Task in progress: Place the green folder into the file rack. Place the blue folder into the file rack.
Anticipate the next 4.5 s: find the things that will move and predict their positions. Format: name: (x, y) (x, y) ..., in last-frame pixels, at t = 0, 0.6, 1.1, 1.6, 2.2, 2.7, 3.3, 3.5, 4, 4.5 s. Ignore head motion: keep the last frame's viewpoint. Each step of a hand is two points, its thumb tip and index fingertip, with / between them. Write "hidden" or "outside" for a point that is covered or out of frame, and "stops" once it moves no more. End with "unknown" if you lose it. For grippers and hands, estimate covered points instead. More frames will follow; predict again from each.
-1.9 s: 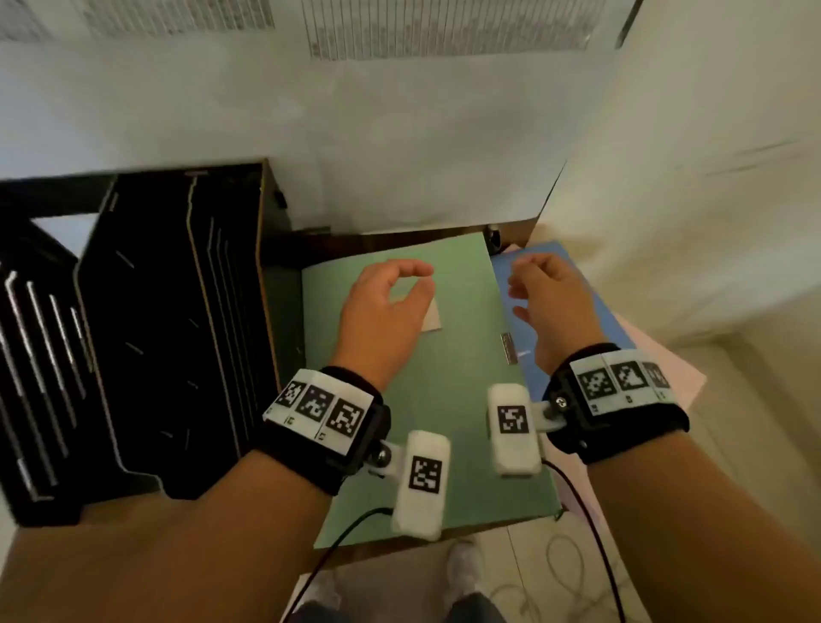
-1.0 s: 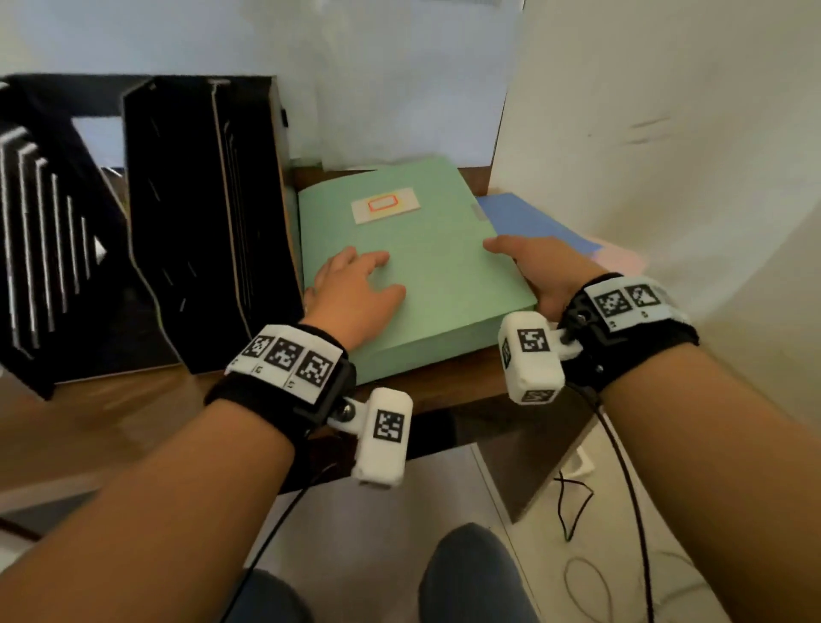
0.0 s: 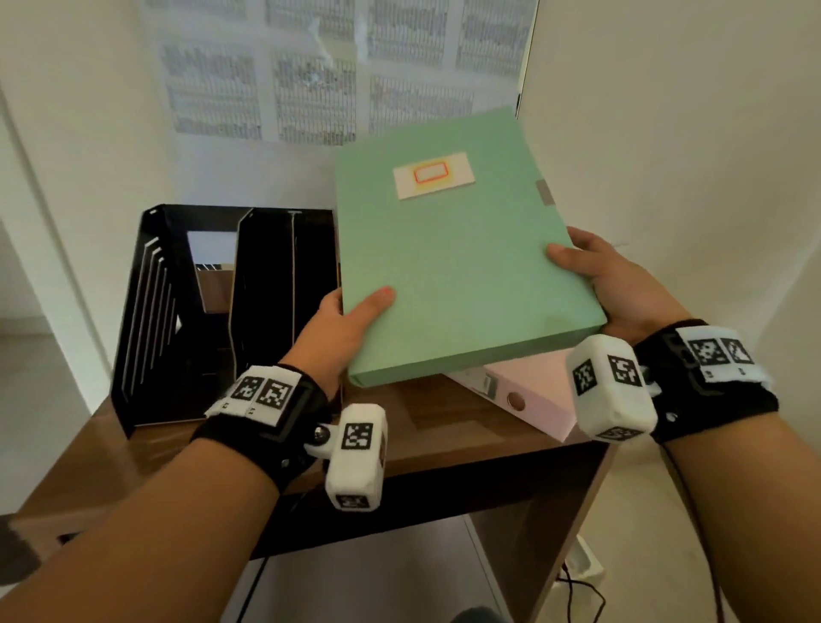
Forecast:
green box folder: (455, 251) (282, 147) (34, 69) (88, 156) (127, 291) (139, 282) (142, 272) stops
thin blue folder: (453, 322) (453, 322) (453, 322) (453, 322) (453, 322) (453, 322) (453, 322) (453, 322) (453, 322) (484, 324)
left hand: (393, 292)/(361, 291) (203, 229)/(204, 206) (59, 193)/outside (141, 300)/(52, 236) (167, 371)/(114, 328) (170, 362)/(119, 321) (170, 334)/(84, 297) (198, 288)/(154, 242) (385, 297)/(383, 267) (425, 345)/(422, 349)
right hand: (545, 252)/(546, 235) (409, 209)/(412, 177) (170, 206)/(182, 154) (78, 295)/(143, 223) (148, 360)/(168, 294) (151, 346)/(174, 301) (186, 299)/(195, 280) (268, 267)/(273, 257) (439, 309)/(436, 312) (480, 339)/(484, 344)

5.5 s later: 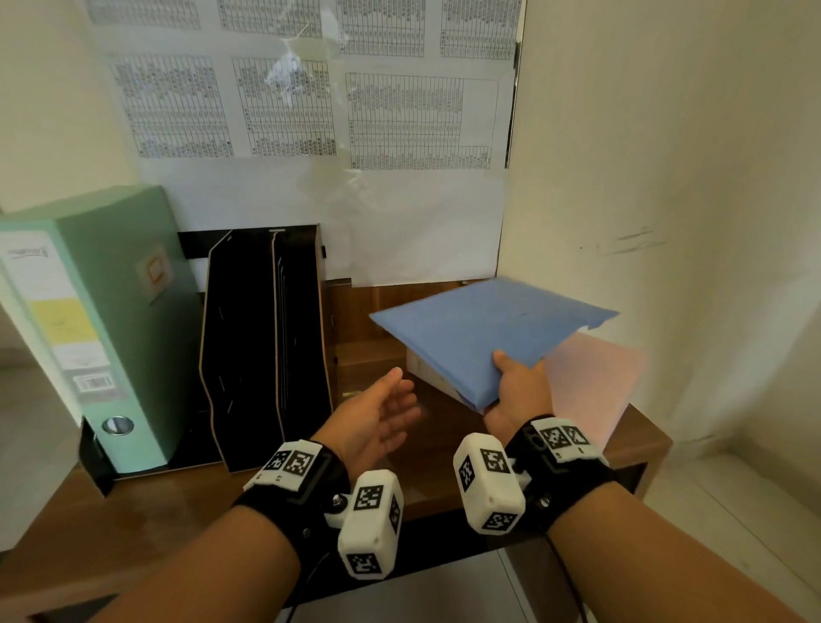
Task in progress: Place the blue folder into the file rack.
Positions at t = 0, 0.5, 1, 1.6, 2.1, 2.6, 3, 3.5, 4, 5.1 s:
thin blue folder: (494, 331) (441, 280) (351, 308) (163, 221) (105, 245) (193, 300) (226, 314) (229, 302) (227, 292) (214, 271)
left hand: (400, 368)/(418, 385) (270, 277)/(340, 288) (284, 337)/(295, 328) (84, 329)/(84, 317) outside/(15, 367) (136, 380)/(146, 384) (206, 395)/(209, 368) (236, 412)/(200, 336) (226, 392)/(221, 360) (230, 370)/(195, 320)
right hand: (489, 348)/(509, 336) (477, 330)/(479, 299) (418, 339)/(407, 314) (277, 284)/(291, 278) (178, 306)/(208, 292) (198, 328)/(197, 308) (164, 423)/(211, 323) (203, 400)/(218, 319) (206, 368)/(217, 304) (195, 338)/(199, 277)

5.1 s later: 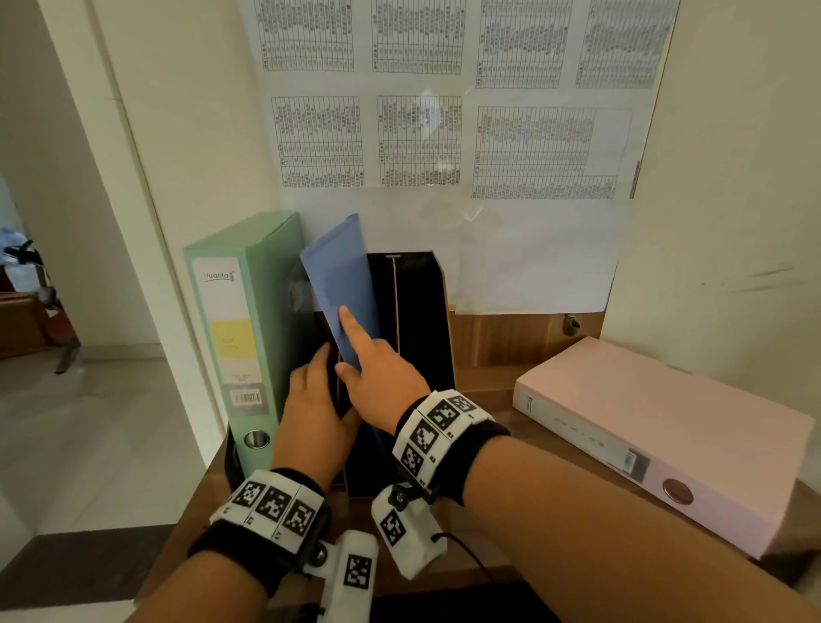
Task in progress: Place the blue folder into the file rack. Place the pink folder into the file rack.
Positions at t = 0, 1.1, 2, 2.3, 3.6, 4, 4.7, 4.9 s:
thin blue folder: (344, 295) (350, 315) stops
pink box folder: (667, 430) (667, 430) (646, 431) (622, 443) (596, 283) (475, 216) (311, 175) (338, 197)
left hand: (362, 396)/(331, 343) (617, 411)/(572, 386) (621, 441)/(538, 434) (569, 437)/(529, 434) (560, 371)/(511, 307) (433, 351)/(399, 276) (351, 334)/(270, 262) (388, 350)/(308, 271)
right hand: (336, 362)/(341, 303) (665, 384)/(671, 384) (642, 441)/(630, 428) (657, 428)/(685, 417) (668, 316)/(686, 319) (572, 262)/(599, 236) (400, 305)/(416, 272) (416, 318)/(426, 289)

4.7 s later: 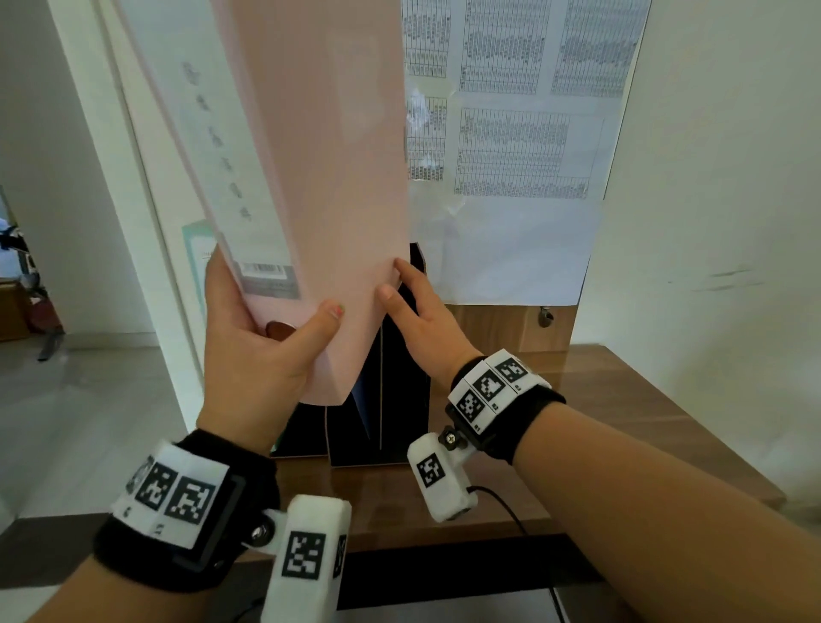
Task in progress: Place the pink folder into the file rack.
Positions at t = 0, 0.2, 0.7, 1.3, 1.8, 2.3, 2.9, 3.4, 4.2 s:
pink box folder: (301, 161) (324, 182) (351, 220) (371, 221) (383, 291) (407, 325) stops
left hand: (333, 301)/(264, 237) (366, 317)/(297, 247) (402, 340)/(333, 271) (425, 349)/(369, 288) (433, 381)/(378, 325) (429, 388)/(393, 340) (391, 367)/(387, 345) (390, 363)/(387, 356) (386, 334)/(375, 319)
right hand: (380, 284)/(397, 257) (395, 296)/(407, 273) (406, 307)/(411, 301) (430, 309)/(424, 298) (421, 318)/(420, 310) (398, 365)/(423, 317) (405, 364)/(427, 313) (414, 349)/(437, 310) (435, 321)/(443, 303)

